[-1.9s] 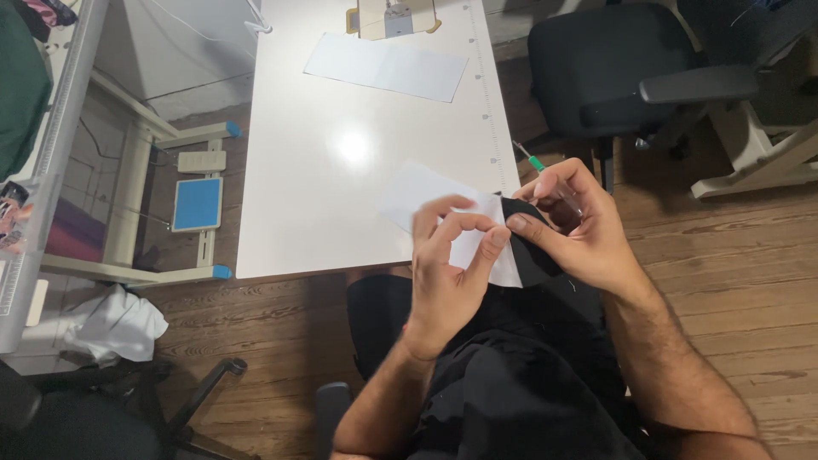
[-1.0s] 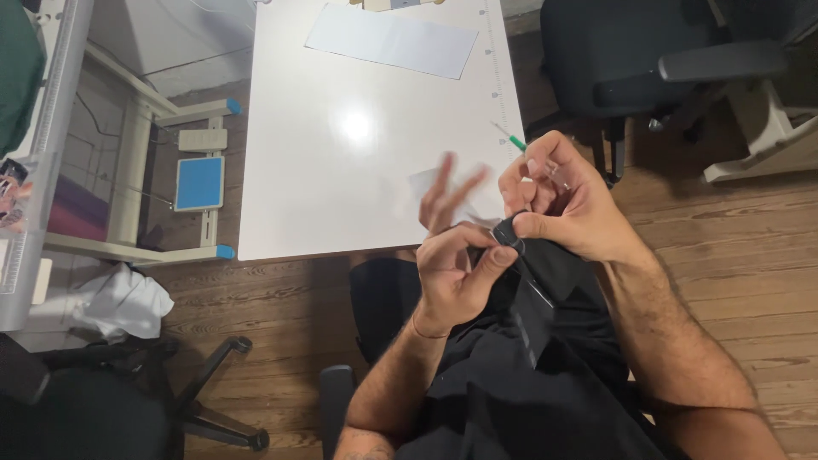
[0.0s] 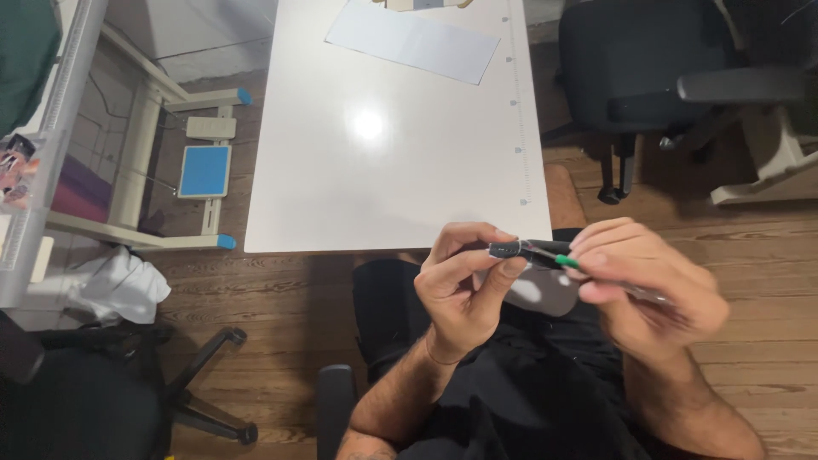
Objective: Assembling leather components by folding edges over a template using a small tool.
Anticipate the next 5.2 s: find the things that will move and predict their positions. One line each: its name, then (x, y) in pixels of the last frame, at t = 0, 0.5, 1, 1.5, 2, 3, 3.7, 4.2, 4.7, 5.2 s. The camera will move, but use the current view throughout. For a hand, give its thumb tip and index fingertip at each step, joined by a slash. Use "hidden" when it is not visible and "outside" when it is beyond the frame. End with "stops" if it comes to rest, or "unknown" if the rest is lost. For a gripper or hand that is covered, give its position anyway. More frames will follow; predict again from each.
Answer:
black and white stitched leather piece: (537, 271) (515, 267) (512, 274) (504, 276) (504, 273) (499, 275) (497, 273) (496, 268) (502, 258) (508, 276)
green seam ripper with clear handle: (582, 267) (557, 273) (551, 275) (536, 268) (556, 262) (531, 258) (531, 260) (522, 254) (506, 198) (518, 204)
left hand: (517, 257)/(510, 259) (499, 254)/(495, 255) (499, 258)/(494, 262) (503, 262)/(497, 269) (492, 249)/(491, 253) (488, 249)/(485, 254) (491, 252)/(489, 255) (497, 248)/(491, 253) (484, 236)/(480, 248) (483, 249)/(487, 258)
right hand: (583, 285)/(589, 264) (556, 282)/(559, 270) (553, 285)/(554, 271) (539, 285)/(536, 264) (562, 276)/(554, 258) (535, 274)/(533, 260) (530, 272)/(529, 263) (515, 267)/(520, 252) (492, 236)/(491, 191) (501, 245)/(510, 212)

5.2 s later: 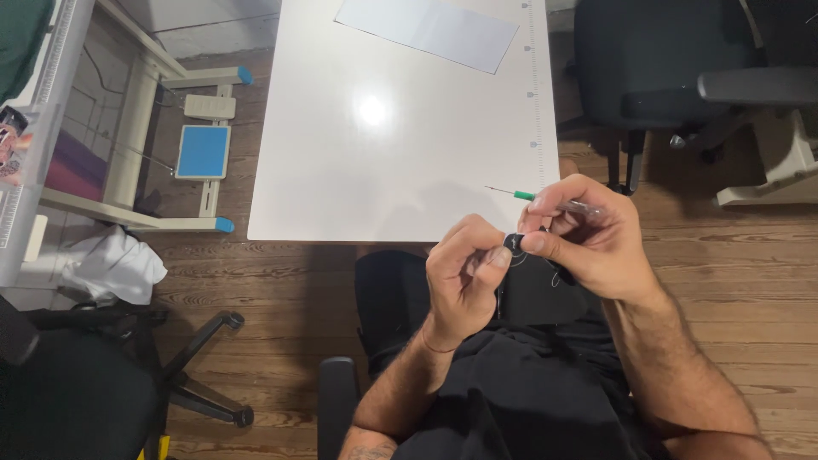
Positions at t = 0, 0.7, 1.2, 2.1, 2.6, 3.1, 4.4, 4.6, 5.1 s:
black and white stitched leather piece: (527, 275) (509, 281) (516, 273) (536, 289) (525, 312) (528, 324) (481, 350) (481, 351) (495, 348)
green seam ripper with clear handle: (539, 201) (526, 204) (568, 196) (489, 189) (559, 159) (575, 282) (552, 298) (554, 296) (552, 283)
left hand: (503, 246)/(505, 255) (490, 227)/(497, 246) (483, 226)/(488, 251) (522, 255)/(524, 265) (523, 273)/(502, 283) (495, 281)/(493, 280) (470, 301)/(468, 302) (471, 303)/(464, 301) (484, 292)/(479, 299)
right hand: (519, 242)/(530, 208) (505, 235)/(516, 209) (518, 217)/(547, 209) (469, 210)/(477, 183) (553, 167)/(548, 151) (595, 305)/(574, 273) (583, 310)/(555, 288) (584, 310)/(556, 289) (576, 294)/(548, 277)

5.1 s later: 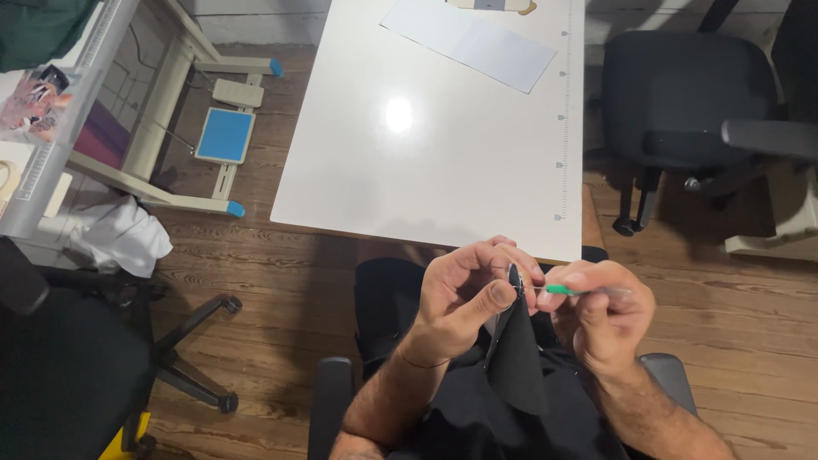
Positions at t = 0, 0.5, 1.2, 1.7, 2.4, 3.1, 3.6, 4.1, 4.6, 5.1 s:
black and white stitched leather piece: (516, 342) (544, 321) (507, 288) (505, 259) (568, 262) (572, 302) (563, 299) (541, 304) (495, 304) (506, 216)
green seam ripper with clear handle: (573, 291) (658, 203) (560, 235) (545, 209) (653, 193) (640, 179) (632, 138) (573, 181) (527, 202) (638, 205)
left hand: (512, 286)/(504, 295) (543, 270)/(534, 273) (485, 156)/(488, 165) (486, 160)/(469, 144) (537, 209)/(567, 204) (577, 263)/(579, 261) (556, 273)/(544, 270) (539, 276)/(540, 269) (495, 263)/(498, 268) (503, 231)/(490, 249)
right hand: (595, 304)/(568, 286) (640, 241)/(629, 208) (485, 301)/(512, 233) (536, 232)/(504, 217) (594, 215)/(583, 205) (595, 224)/(594, 223) (569, 169)/(576, 150) (583, 269)/(531, 210) (522, 280)/(519, 250) (545, 243)/(550, 237)

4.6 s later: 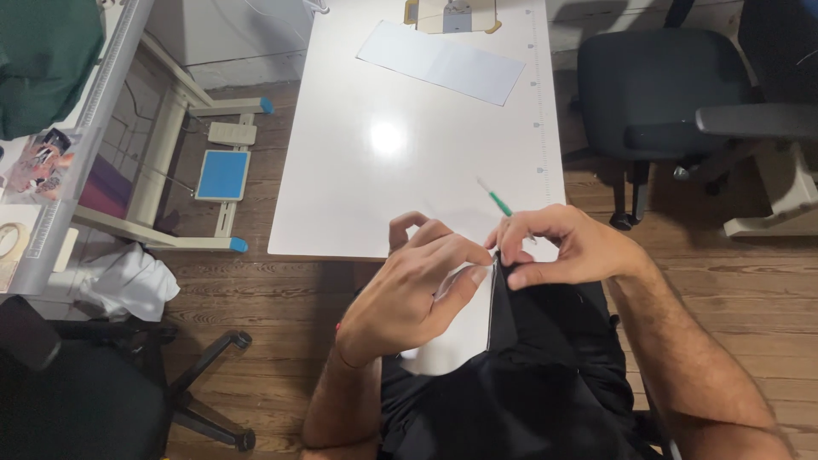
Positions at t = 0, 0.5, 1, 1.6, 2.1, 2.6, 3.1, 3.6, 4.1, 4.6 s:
black and white stitched leather piece: (486, 313) (487, 228) (515, 233) (527, 243) (516, 241) (509, 249) (519, 272) (514, 271) (503, 248) (547, 244)
green seam ripper with clear handle: (506, 212) (610, 204) (671, 253) (660, 311) (649, 278) (643, 263) (654, 324) (623, 266) (636, 311) (607, 323)
left hand: (480, 274)/(484, 278) (483, 243)/(474, 261) (521, 275)/(512, 294) (512, 255)/(520, 261) (521, 276)/(519, 264) (503, 252)/(502, 262) (493, 292)/(490, 303) (491, 305)/(483, 312) (485, 269)/(483, 283) (528, 275)/(526, 287)
right hand: (510, 288)/(504, 259) (529, 249)/(532, 243) (553, 258)/(566, 261) (568, 290)/(560, 282) (554, 276)/(556, 274) (546, 267)/(553, 269) (527, 328)/(551, 325) (525, 331)/(564, 305) (675, 353)/(641, 290) (603, 345)/(615, 335)

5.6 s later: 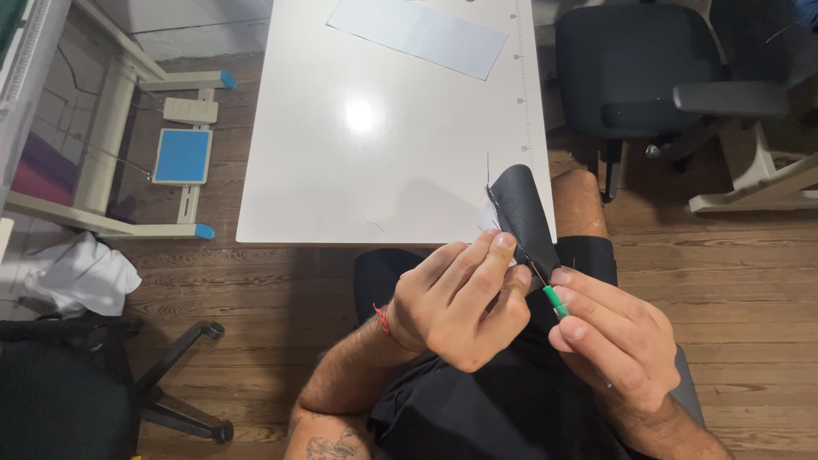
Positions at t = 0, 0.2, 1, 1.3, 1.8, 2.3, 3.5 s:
black and white stitched leather piece: (518, 224) (520, 224) (522, 225) (522, 225) (513, 235) (522, 242) (515, 274)
green seam ripper with clear handle: (562, 313) (562, 310) (553, 297) (558, 293) (652, 233) (617, 195) (630, 204)
left hand: (522, 269)/(504, 284) (523, 269)/(505, 286) (514, 272)/(510, 282) (510, 270)/(502, 285) (490, 217)/(498, 232) (529, 228)/(537, 221) (528, 246)/(531, 226)
right hand: (556, 331)/(572, 323) (557, 329)/(575, 325) (563, 312)/(570, 302) (566, 306)/(570, 291) (553, 267)/(603, 254) (540, 221)/(557, 233) (562, 236)/(594, 251)

